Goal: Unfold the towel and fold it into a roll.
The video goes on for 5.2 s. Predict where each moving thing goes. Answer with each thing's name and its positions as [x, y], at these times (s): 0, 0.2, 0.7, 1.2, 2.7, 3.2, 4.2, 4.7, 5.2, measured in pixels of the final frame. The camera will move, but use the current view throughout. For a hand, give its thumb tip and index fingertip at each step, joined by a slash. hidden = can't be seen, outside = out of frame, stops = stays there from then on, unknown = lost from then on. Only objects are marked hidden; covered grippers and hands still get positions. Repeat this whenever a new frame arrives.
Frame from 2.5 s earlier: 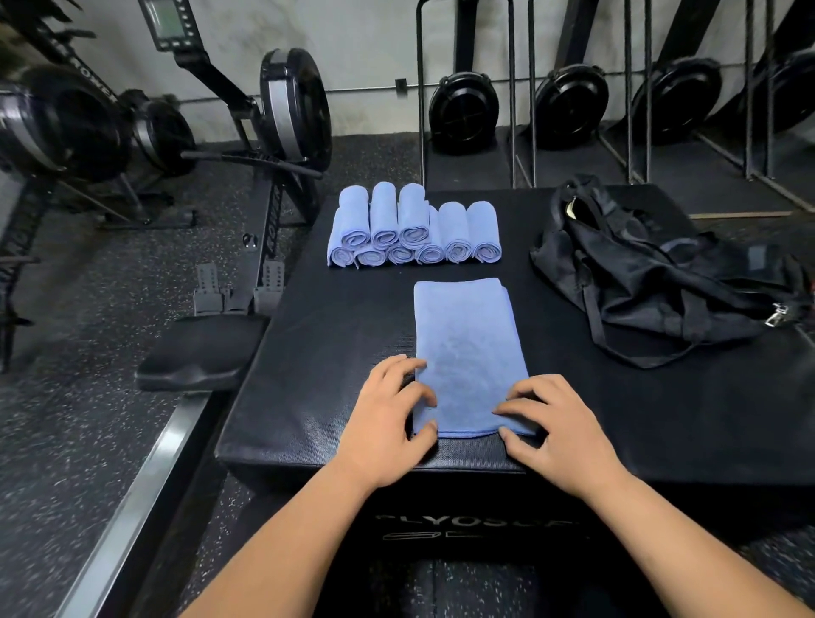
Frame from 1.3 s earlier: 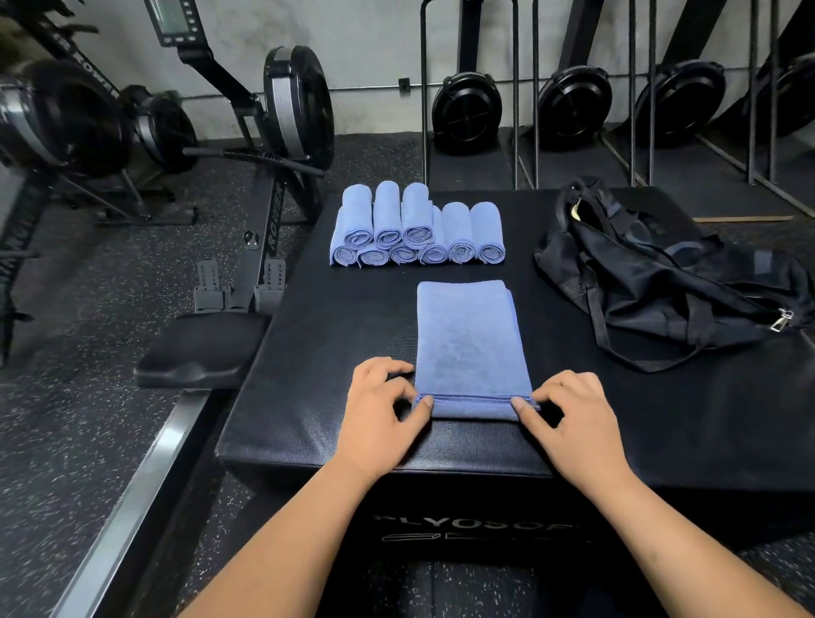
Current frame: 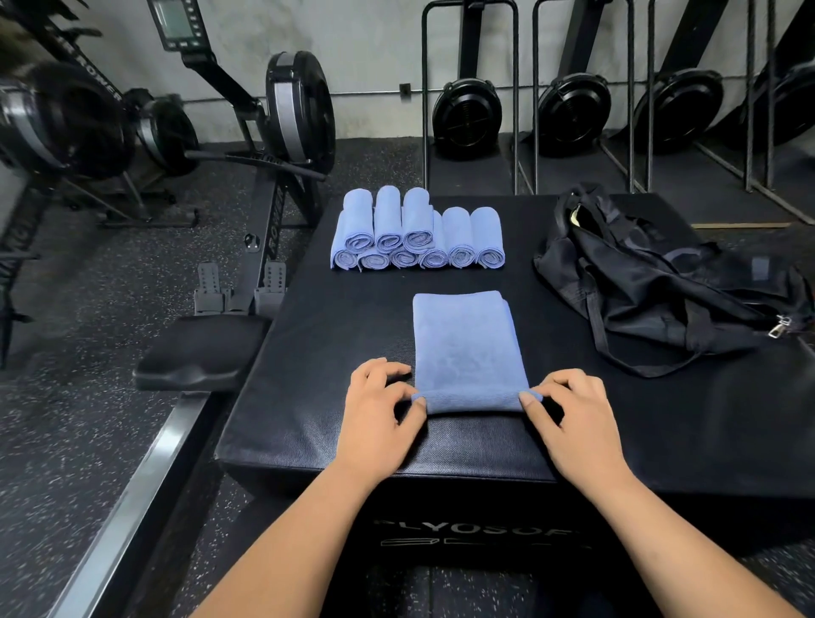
light blue towel: [469, 354] [469, 355] [469, 354] [468, 348] [470, 372] [469, 376] [472, 397] [471, 391] [467, 392]
left hand: [422, 397]/[420, 405] [422, 399]/[417, 408] [415, 400]/[421, 394] [417, 398]/[415, 382] [422, 399]/[417, 398] [419, 394]/[421, 381] [420, 392]/[411, 409] [416, 377]/[413, 373] [417, 376]/[401, 370]
right hand: [527, 399]/[529, 402] [521, 399]/[539, 412] [532, 398]/[528, 388] [523, 403]/[525, 385] [527, 402]/[528, 395] [525, 396]/[531, 375] [519, 399]/[533, 414] [519, 388]/[513, 374] [499, 410]/[517, 415]

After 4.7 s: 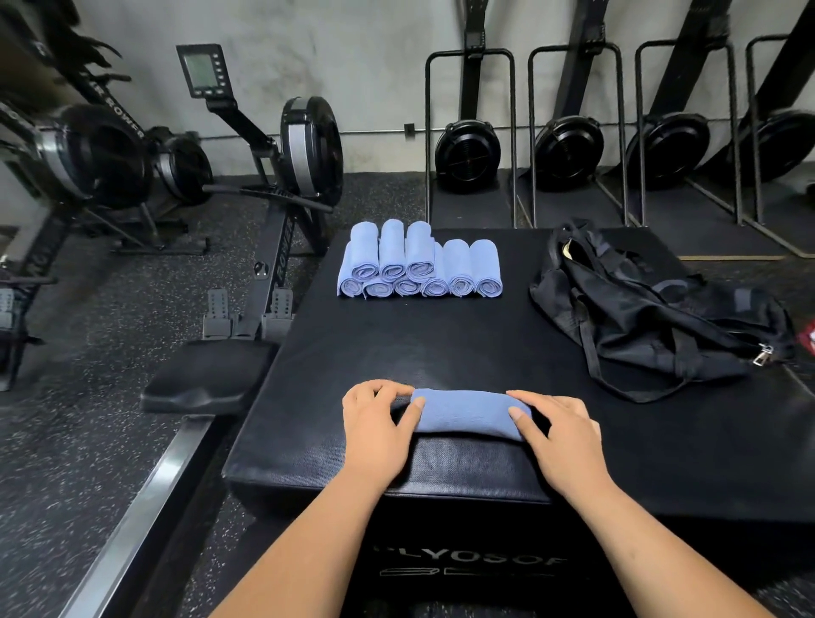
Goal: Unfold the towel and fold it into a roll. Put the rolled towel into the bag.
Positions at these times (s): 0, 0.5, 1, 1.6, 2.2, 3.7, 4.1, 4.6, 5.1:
light blue towel: [469, 413] [465, 409] [449, 412] [448, 374] [462, 308] [444, 246] stops
left hand: [417, 399]/[414, 395] [418, 398]/[403, 392] [459, 403]/[436, 423] [452, 361]/[441, 363] [423, 342]/[395, 307] [420, 346]/[400, 319] [427, 362]/[416, 337] [499, 376]/[490, 346] [534, 395]/[530, 356]
right hand: [515, 411]/[509, 397] [495, 431]/[513, 437] [468, 446]/[487, 456] [461, 409]/[467, 354] [467, 317]/[468, 288] [445, 255]/[454, 236] [483, 305]/[497, 279] [589, 315]/[607, 278] [583, 352]/[598, 324]

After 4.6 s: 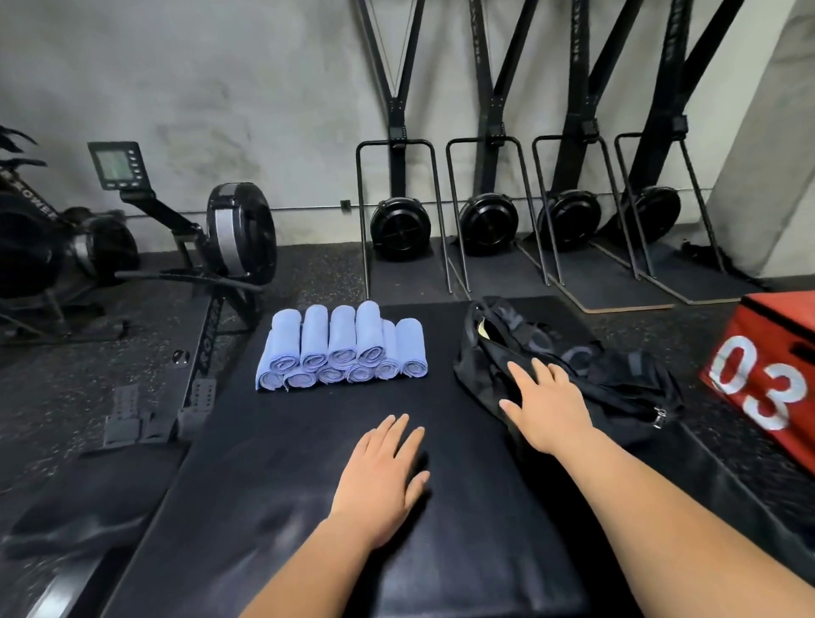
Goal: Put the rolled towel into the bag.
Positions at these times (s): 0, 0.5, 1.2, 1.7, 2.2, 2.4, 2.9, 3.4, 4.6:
black duffel bag: [567, 376] [563, 386] [525, 429] [464, 487] [413, 525] [402, 537] [397, 534] [391, 539] [397, 536]
left hand: [422, 474]/[414, 438] [459, 490]/[453, 445] [449, 510]/[449, 458] [387, 558]/[372, 537] [296, 552]/[296, 564] [302, 547]/[315, 479] [316, 569]/[341, 437] [309, 577]/[327, 461] [362, 544]/[340, 447]
right hand: [503, 398]/[516, 359] [504, 434]/[517, 401] [469, 518]/[472, 475] outside/[412, 592] [462, 547]/[469, 540] [439, 555]/[453, 543] [455, 560]/[421, 426] [434, 552]/[421, 443] [390, 383]/[397, 388]

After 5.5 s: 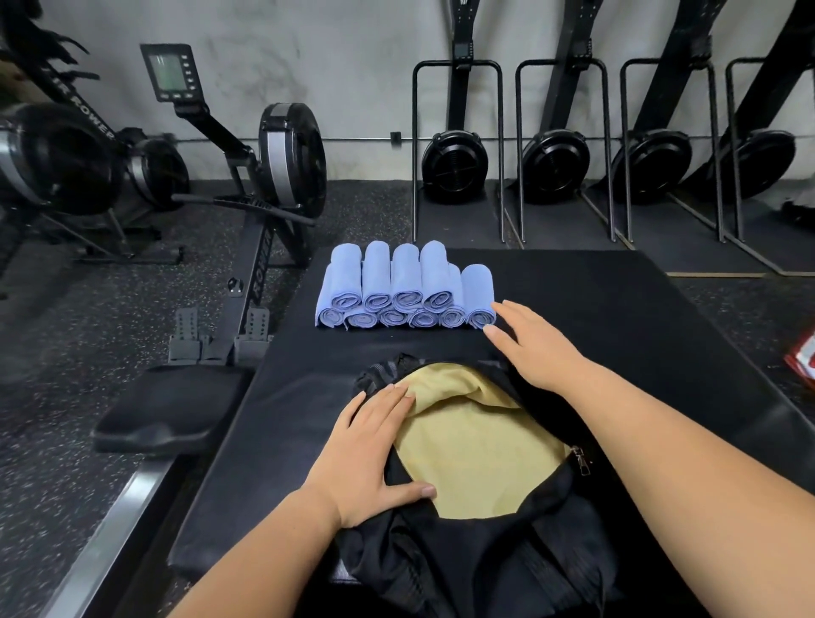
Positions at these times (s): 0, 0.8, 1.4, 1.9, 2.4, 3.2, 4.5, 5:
light blue towel: [479, 296] [477, 288] [491, 295] [428, 355] [444, 424] [426, 442] [400, 425] [383, 426]
left hand: [438, 488]/[413, 390] [436, 476]/[407, 384] [437, 479]/[410, 388] [408, 359]/[398, 323] [403, 419]/[403, 377] [366, 440]/[377, 409] [385, 403]/[402, 365] [348, 416]/[383, 373]
right hand: [490, 328]/[495, 304] [475, 308]/[477, 288] [504, 313]/[507, 286] [455, 394]/[450, 344] [440, 421]/[442, 373] [427, 466]/[416, 426] [385, 467]/[383, 442] [401, 485]/[384, 418]

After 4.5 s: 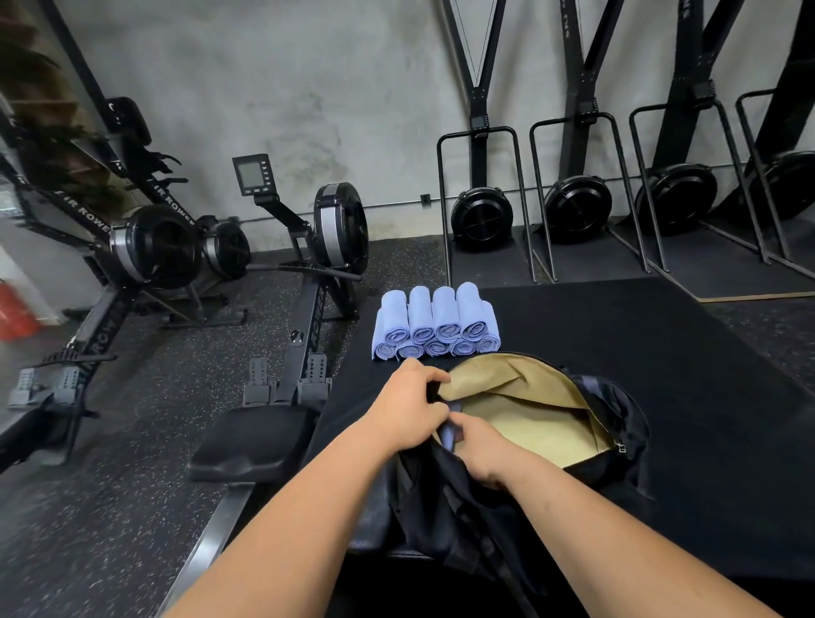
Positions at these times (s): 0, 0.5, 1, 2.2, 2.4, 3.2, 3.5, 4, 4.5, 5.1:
light blue towel: [471, 310] [471, 310] [471, 310] [475, 306] [476, 304] [523, 436] [516, 444] [487, 440] [469, 442] [464, 439]
black duffel bag: [509, 465] [506, 469] [499, 465] [490, 447] [500, 456] [514, 495] [516, 497] [513, 492] [511, 489] [511, 480]
left hand: [436, 406]/[448, 377] [408, 418]/[433, 384] [411, 433]/[436, 387] [415, 448]/[432, 401] [415, 447]/[429, 402] [460, 474]/[427, 382] [460, 481]/[429, 380] [457, 485]/[430, 383] [457, 483]/[433, 381] [461, 445]/[436, 372]
right hand: [440, 463]/[436, 446] [454, 478]/[436, 425] [466, 344]/[469, 317] [485, 308]/[495, 293] [492, 310]/[497, 288] [580, 447]/[550, 417] [557, 449]/[536, 430] [506, 455]/[499, 419] [472, 461]/[477, 418] [468, 458]/[468, 417]

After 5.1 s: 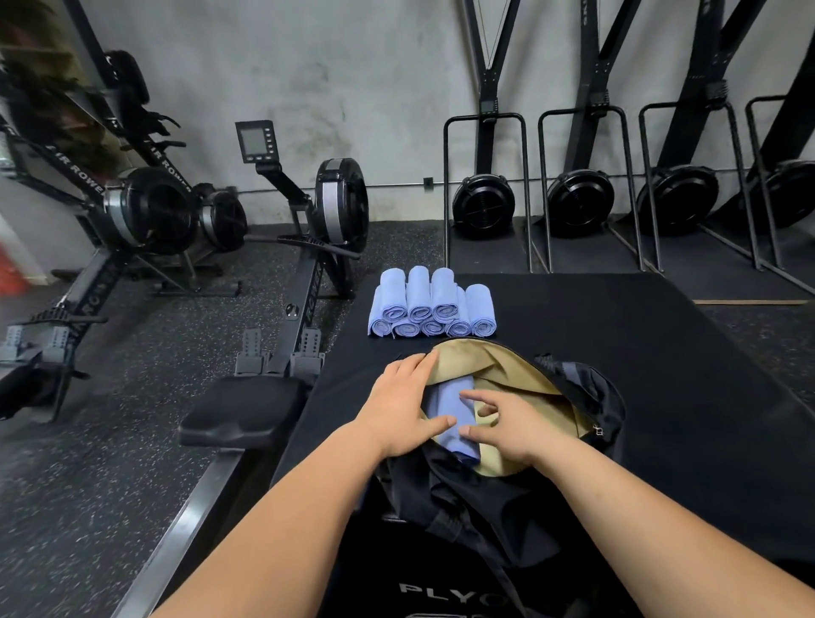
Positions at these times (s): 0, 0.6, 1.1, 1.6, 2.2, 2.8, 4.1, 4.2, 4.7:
light blue towel: [480, 310] [480, 310] [480, 310] [479, 299] [491, 296] [534, 314] [517, 409] [521, 410] [507, 417]
black duffel bag: [499, 452] [499, 451] [494, 441] [488, 433] [496, 441] [504, 459] stops
left hand: [453, 418]/[433, 348] [475, 385]/[463, 337] [489, 407]/[461, 354] [488, 412]/[458, 355] [490, 409]/[457, 350] [483, 425]/[456, 346] [470, 416]/[461, 339] [471, 416]/[460, 339] [477, 421]/[467, 344]
right hand: [458, 431]/[461, 393] [497, 324]/[496, 320] [479, 322]/[488, 306] [475, 316]/[485, 301] [503, 314]/[501, 293] [556, 349]/[548, 312] [546, 426]/[532, 390] [557, 432]/[539, 397] [502, 424]/[510, 392]

